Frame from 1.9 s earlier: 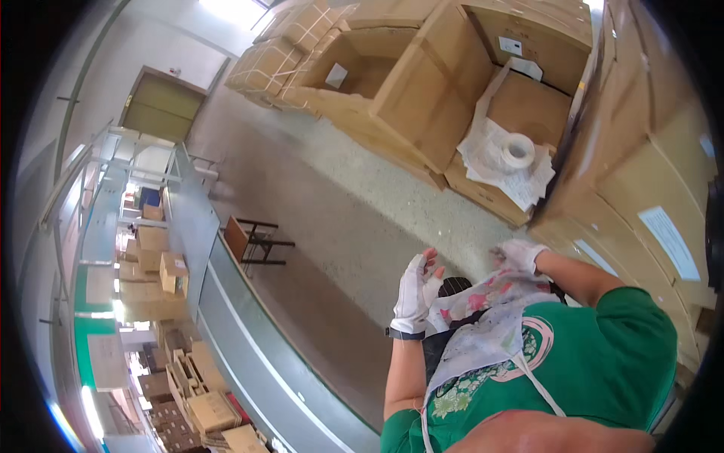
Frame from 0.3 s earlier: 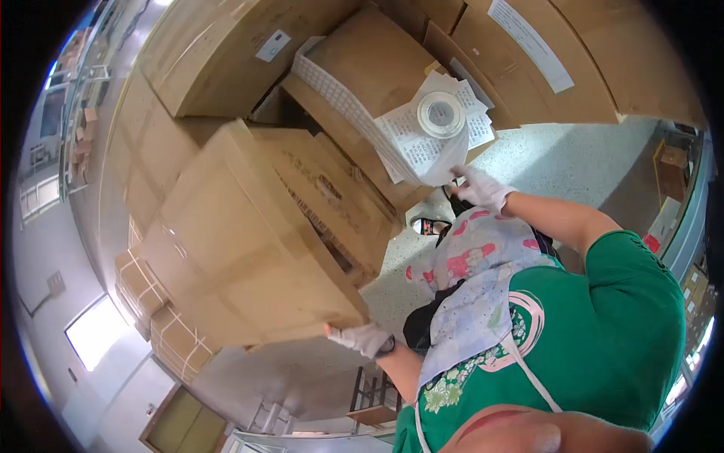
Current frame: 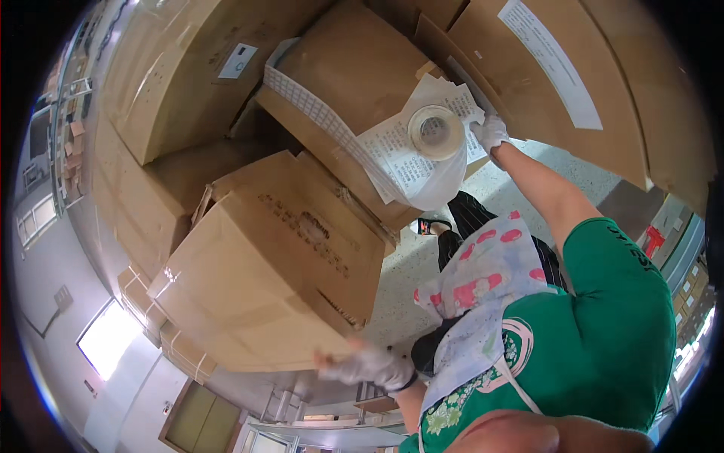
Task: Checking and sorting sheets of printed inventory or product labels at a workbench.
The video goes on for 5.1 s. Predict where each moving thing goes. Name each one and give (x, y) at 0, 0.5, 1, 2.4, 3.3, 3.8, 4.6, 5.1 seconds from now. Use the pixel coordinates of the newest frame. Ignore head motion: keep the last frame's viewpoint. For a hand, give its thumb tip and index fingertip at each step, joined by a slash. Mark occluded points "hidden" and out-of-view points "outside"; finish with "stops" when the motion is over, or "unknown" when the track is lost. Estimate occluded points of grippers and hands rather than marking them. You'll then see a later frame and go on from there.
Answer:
roll of small labels: (436, 133) (436, 137) (398, 202) (612, 269) (622, 299) stops
stack of printed label sheets: (419, 145) (416, 149) (436, 145) (589, 342) (555, 327) (554, 340) (565, 320) (555, 322)
left hand: (352, 332)/(320, 343) (465, 151)/(437, 131) (400, 217)/(386, 199) (631, 284)/(621, 264) (614, 307)/(623, 311) (594, 333)/(596, 334) (590, 317)/(591, 313) (579, 319)/(582, 314)
right hand: (473, 124)/(486, 107) (468, 124)/(477, 103) (481, 150)/(476, 139) (569, 364)/(570, 357) (545, 354)/(542, 356) (541, 364)/(541, 366) (539, 364)/(539, 365) (532, 352)/(532, 353)

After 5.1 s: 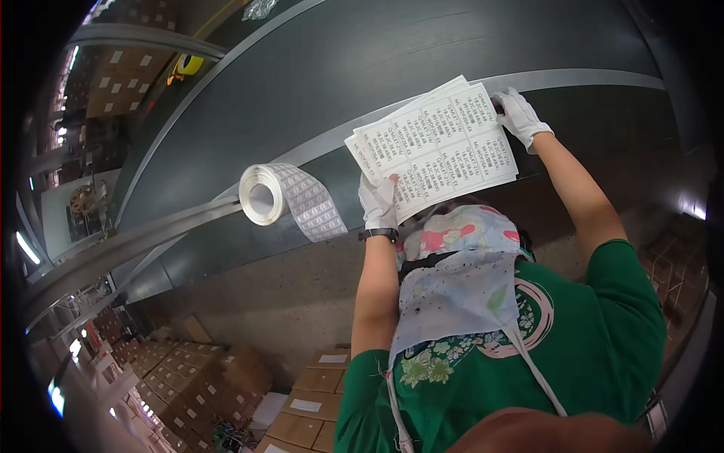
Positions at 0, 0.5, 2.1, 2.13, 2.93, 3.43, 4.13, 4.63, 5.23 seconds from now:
stack of printed label sheets: (436, 147) (435, 147) (434, 146) (435, 144) (439, 147) (453, 161) (470, 156) stops
small metal razor blade: (498, 108) (504, 102) hidden hidden (518, 132) hidden hidden hidden hidden
left hand: (396, 173)/(378, 161) (397, 175)/(377, 164) (407, 214)/(394, 183) (406, 214)/(394, 183) (399, 182)/(380, 155) (405, 171)/(386, 155) (452, 196)/(447, 160) (453, 197)/(445, 157) (448, 192)/(441, 152)
right hand: (499, 112)/(496, 101) (504, 110)/(504, 102) (436, 161)/(423, 154) (442, 159)/(428, 151) (519, 148)/(516, 139) (487, 179)/(484, 177) (439, 145)/(430, 136) (473, 134)/(463, 125) (529, 119)/(515, 107)

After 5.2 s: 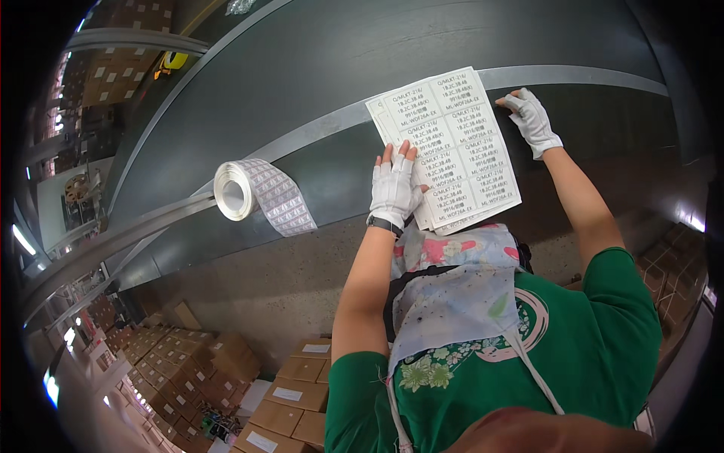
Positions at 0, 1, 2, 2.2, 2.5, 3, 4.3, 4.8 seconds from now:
single printed label sheet: hidden (447, 142) (441, 132) (446, 129) (451, 129) (517, 114) (548, 100) (548, 100)
left hand: (422, 188)/(414, 147) (413, 175)/(387, 127) (426, 192)/(402, 146) (424, 193)/(400, 148) (432, 194)/(419, 152) (442, 180)/(422, 143) (432, 178)/(413, 144) (418, 171)/(387, 129)
right hand: (514, 115)/(499, 102) (506, 134)/(492, 125) (474, 164)/(462, 158) (516, 147)/(504, 142) (508, 140)/(507, 133) (561, 121)/(560, 118) (493, 98)/(478, 89) (421, 167)/(409, 160)

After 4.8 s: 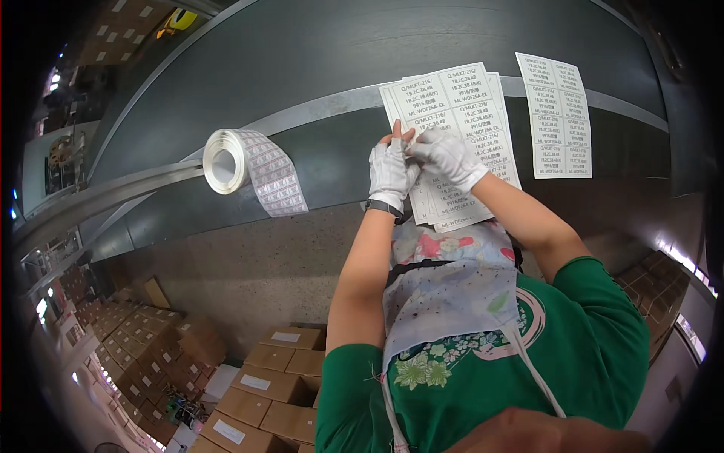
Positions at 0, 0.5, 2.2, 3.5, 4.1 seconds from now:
stack of printed label sheets: (450, 145) (450, 146) (457, 143) (432, 123) (434, 125)
left hand: (420, 165)/(397, 118) (418, 167)/(397, 121) (429, 105)/(402, 69) (407, 187)/(401, 158) (403, 188)/(401, 161)
right hand: (425, 162)/(414, 152) (496, 139)/(483, 130) (489, 197)/(484, 191) (433, 133)/(426, 121) (436, 140)/(424, 129)

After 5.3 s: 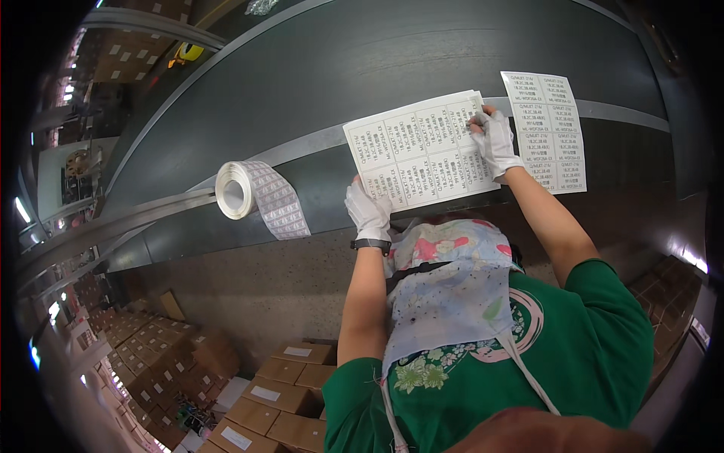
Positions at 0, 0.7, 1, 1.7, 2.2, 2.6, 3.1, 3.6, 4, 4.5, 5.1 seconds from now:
stack of printed label sheets: (422, 152) (418, 152) (422, 149) (426, 149) (423, 150) (424, 149) (402, 159) (407, 166) (408, 166) (411, 165) (405, 166)
single printed label sheet: (421, 152) (503, 133) (540, 134) stops
left hand: (382, 196)/(358, 175) (389, 199)/(373, 177) (389, 204)/(374, 180) (398, 207)/(384, 179) (390, 211)/(377, 180) (391, 198)/(365, 171) (363, 140)/(362, 120) (400, 203)/(381, 172) (400, 204)/(379, 172) (398, 205)/(375, 171) (384, 195)/(352, 159)
right hand: (475, 127)/(474, 120) (564, 139)/(563, 136) (587, 143)/(586, 137) (387, 174)/(377, 166) (492, 148)/(479, 137) (500, 144)/(499, 143) (428, 233)/(425, 230) (380, 160)/(372, 154) (388, 160)/(370, 155) (464, 127)/(448, 118) (391, 187)/(379, 182)

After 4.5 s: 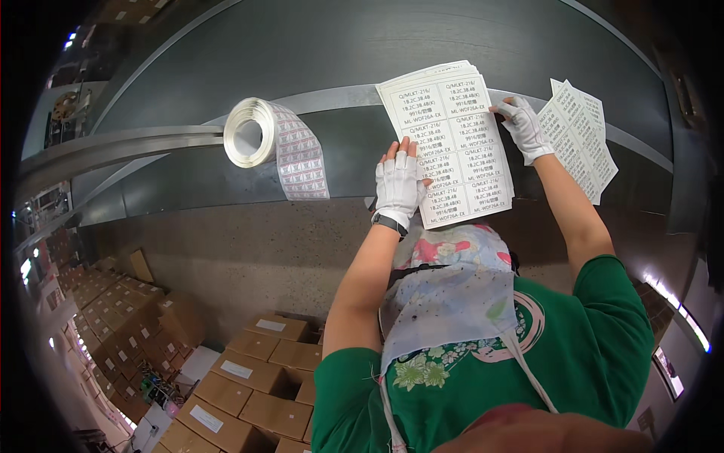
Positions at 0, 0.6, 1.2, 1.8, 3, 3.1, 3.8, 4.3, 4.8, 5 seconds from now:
left hand: (427, 182)/(412, 142) (414, 169)/(392, 123) (411, 174)/(386, 126) (411, 163)/(389, 117) (417, 192)/(397, 145) (417, 192)/(397, 145) (428, 195)/(408, 152) (428, 194)/(409, 151) (425, 196)/(405, 154) (424, 197)/(408, 157)
right hand: (505, 120)/(493, 107) (427, 161)/(417, 154) (476, 153)/(464, 145) (491, 154)/(484, 147) (493, 154)/(493, 149) (492, 154)/(492, 149) (454, 174)/(449, 164) (467, 175)/(454, 166) (524, 154)/(515, 143) (503, 144)/(502, 139)

